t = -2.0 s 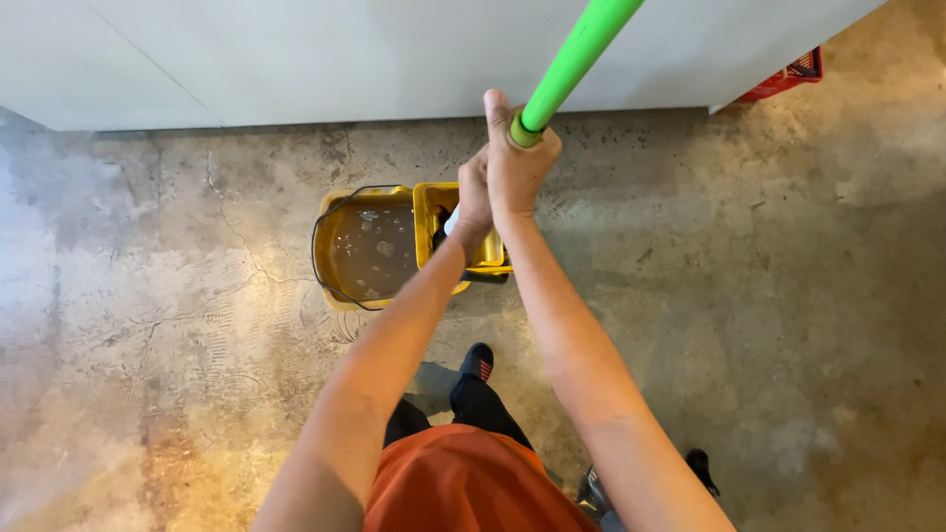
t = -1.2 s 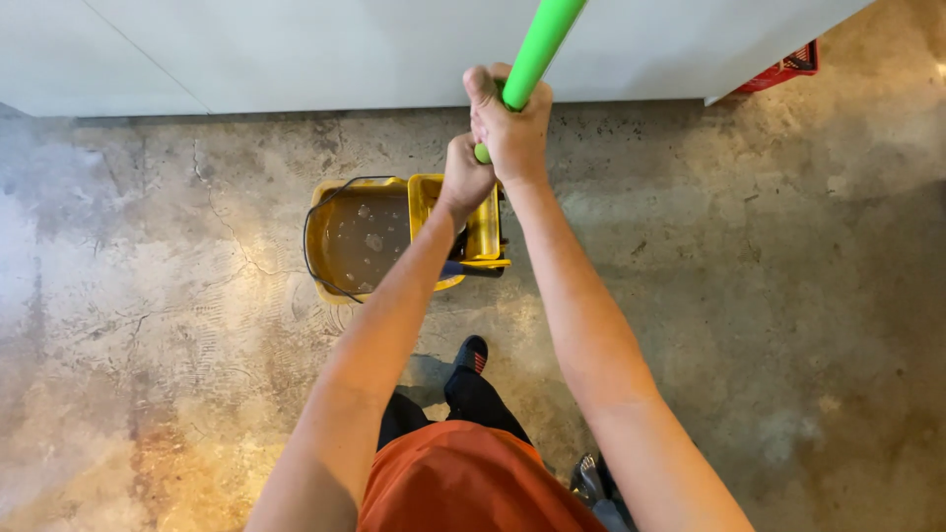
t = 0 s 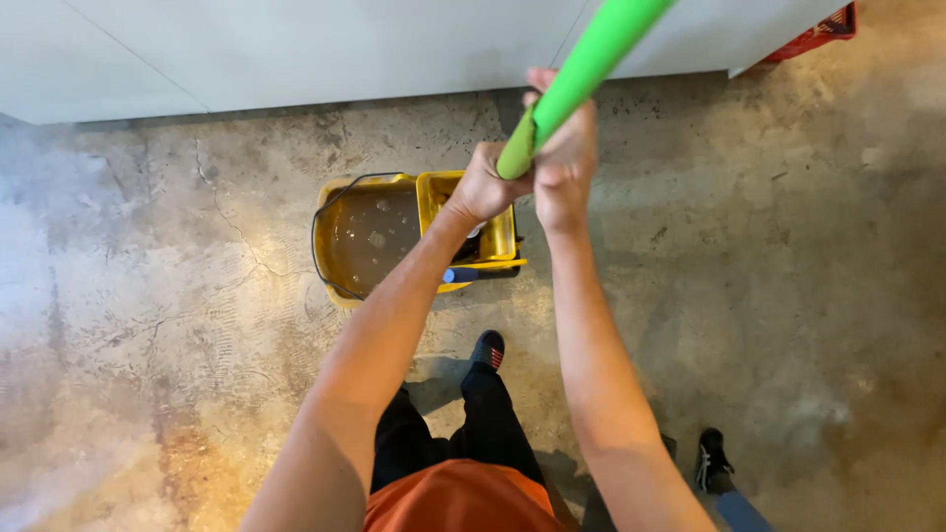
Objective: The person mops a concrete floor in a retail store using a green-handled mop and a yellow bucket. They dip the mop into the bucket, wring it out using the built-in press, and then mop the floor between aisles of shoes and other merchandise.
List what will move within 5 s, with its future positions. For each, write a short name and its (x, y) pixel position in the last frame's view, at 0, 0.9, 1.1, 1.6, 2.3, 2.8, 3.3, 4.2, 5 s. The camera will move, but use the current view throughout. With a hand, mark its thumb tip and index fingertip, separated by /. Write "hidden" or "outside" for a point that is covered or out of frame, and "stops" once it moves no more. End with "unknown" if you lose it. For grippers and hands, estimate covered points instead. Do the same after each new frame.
green-handled mop: (519, 148) (482, 174) (475, 180) (425, 179) (401, 171) (404, 165) (408, 153) (594, 135) outside
black wringer lever with blue grip: (476, 273) (465, 274) (457, 279) (446, 290) (450, 288) (448, 291) (449, 290) (548, 382) hidden
left hand: (540, 177)/(533, 172) (525, 198)/(505, 194) (522, 202)/(503, 195) (499, 199)/(470, 198) (474, 190)/(449, 193) (459, 171)/(441, 176) (461, 159)/(445, 167) (585, 170)/(573, 175) outside
right hand: (531, 173)/(535, 83) (411, 281)/(418, 281) (392, 286)/(392, 274) (377, 293)/(379, 273) (377, 293)/(380, 287) (377, 295)/(384, 291) (375, 295)/(383, 290) (643, 220)/(669, 141) outside

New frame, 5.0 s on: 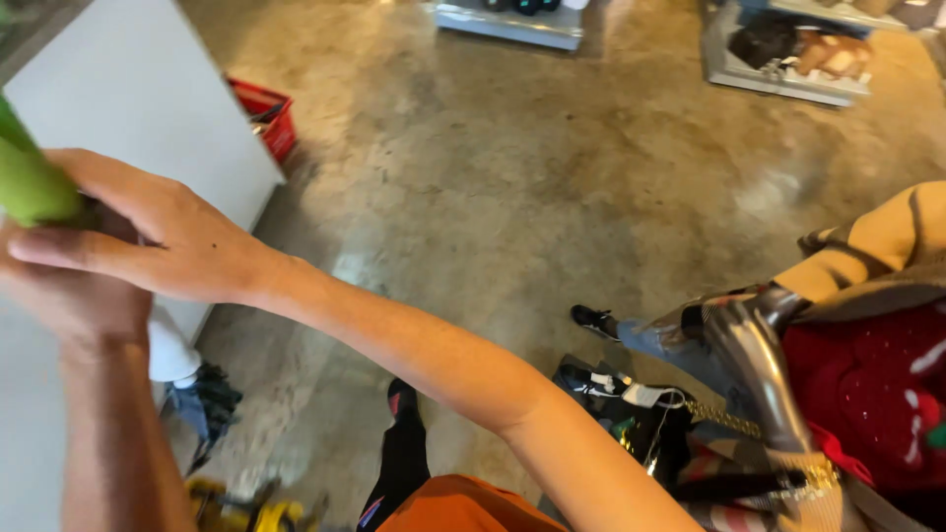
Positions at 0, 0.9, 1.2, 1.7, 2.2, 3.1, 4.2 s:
green-handled mop: (37, 192) outside outside outside outside outside outside
left hand: (103, 184)/(104, 194) outside/(522, 9) outside outside outside outside outside
right hand: (50, 248)/(47, 186) outside outside outside outside outside outside

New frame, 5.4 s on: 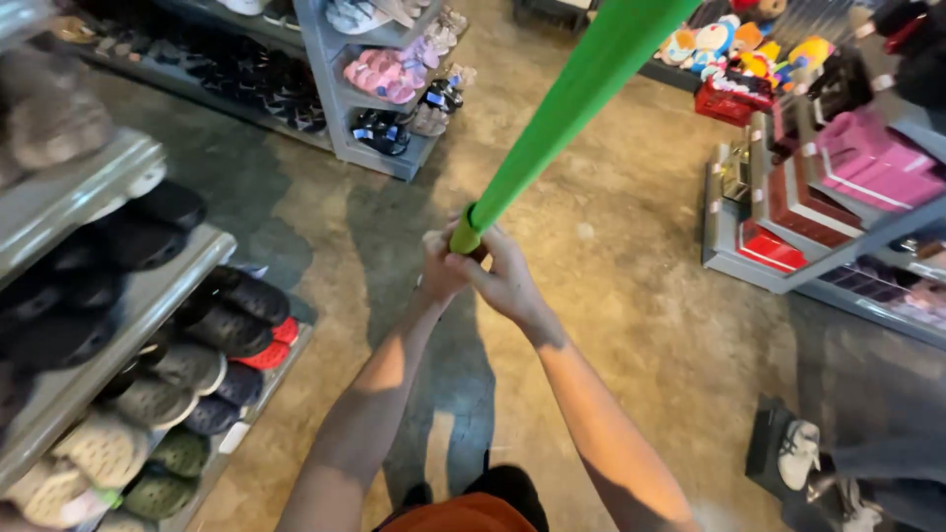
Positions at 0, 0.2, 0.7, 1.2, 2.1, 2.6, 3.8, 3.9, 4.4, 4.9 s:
green-handled mop: (467, 233) (505, 146) (555, 12) outside outside outside outside outside outside outside
left hand: (487, 243)/(481, 239) (523, 166)/(510, 165) (559, 35)/(550, 39) outside outside outside outside outside outside outside
right hand: (450, 260)/(454, 230) (498, 163)/(500, 134) (557, 13)/outside outside outside outside outside outside outside outside

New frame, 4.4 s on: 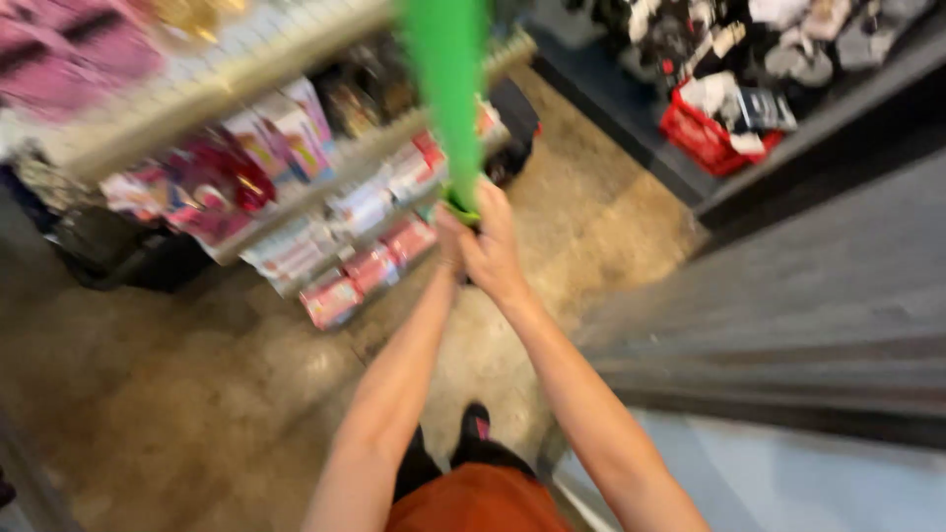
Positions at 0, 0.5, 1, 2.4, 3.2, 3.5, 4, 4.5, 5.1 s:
green-handled mop: (463, 204) (484, 145) (527, 116) (516, 184) (470, 220) (377, 298) (492, 242) (529, 267) (512, 263)
left hand: (466, 208)/(480, 198) (504, 177)/(503, 168) (543, 143)/(536, 134) (501, 235)/(494, 224) (448, 276)/(449, 269) (311, 387)/(316, 381) (458, 308)/(462, 300) (489, 320)/(491, 314) (435, 347)/(451, 326)
right hand: (441, 220)/(450, 196) (465, 166)/(477, 138) (515, 123)/(523, 99) (487, 243)/(487, 238) (444, 268)/(440, 267) (333, 379)/(335, 365) (463, 280)/(458, 291) (494, 360)/(498, 318) (401, 360)/(437, 311)

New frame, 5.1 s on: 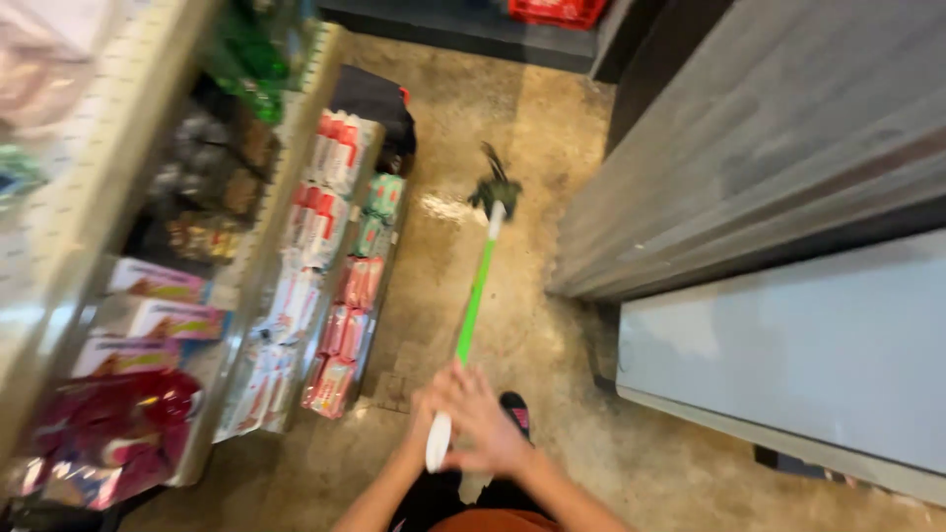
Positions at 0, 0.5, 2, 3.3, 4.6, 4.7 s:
green-handled mop: (480, 278) (518, 222) (590, 125) (542, 417) (563, 517) (522, 487)
left hand: (462, 401)/(463, 370) (537, 266)/(539, 258) (566, 221)/(582, 209) (569, 501)/(583, 501) outside (563, 515)/(566, 512)
right hand: (443, 452)/(444, 382) (497, 291)/(508, 264) (546, 216)/(556, 218) outside outside outside

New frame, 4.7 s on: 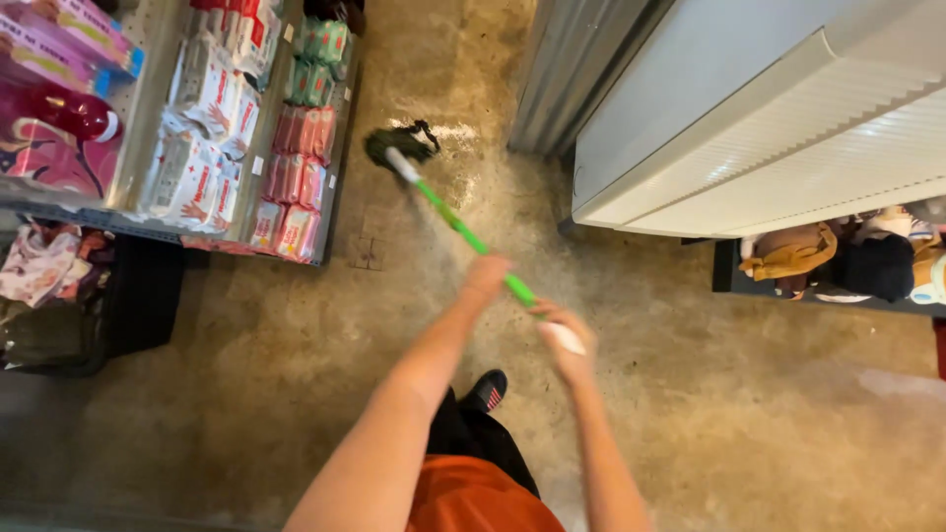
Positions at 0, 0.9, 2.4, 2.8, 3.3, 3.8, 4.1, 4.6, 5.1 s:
green-handled mop: (455, 222) (399, 259) (331, 423) (326, 437) (253, 394) (245, 420) (233, 434) (468, 458) (491, 425)
left hand: (506, 275)/(510, 273) (455, 304)/(460, 299) (416, 389)/(417, 387) (426, 427)/(418, 418) (361, 375)/(359, 365) (340, 392)/(342, 388) (333, 405)/(329, 398) (570, 432)/(563, 428) (559, 393)/(560, 389)
right hand: (546, 326)/(545, 320) (471, 383)/(477, 367) (445, 503)/(451, 492) outside/(448, 515) (379, 464)/(375, 448) (365, 463)/(354, 440) (343, 500)/(346, 483) outside (624, 486)/(634, 479)

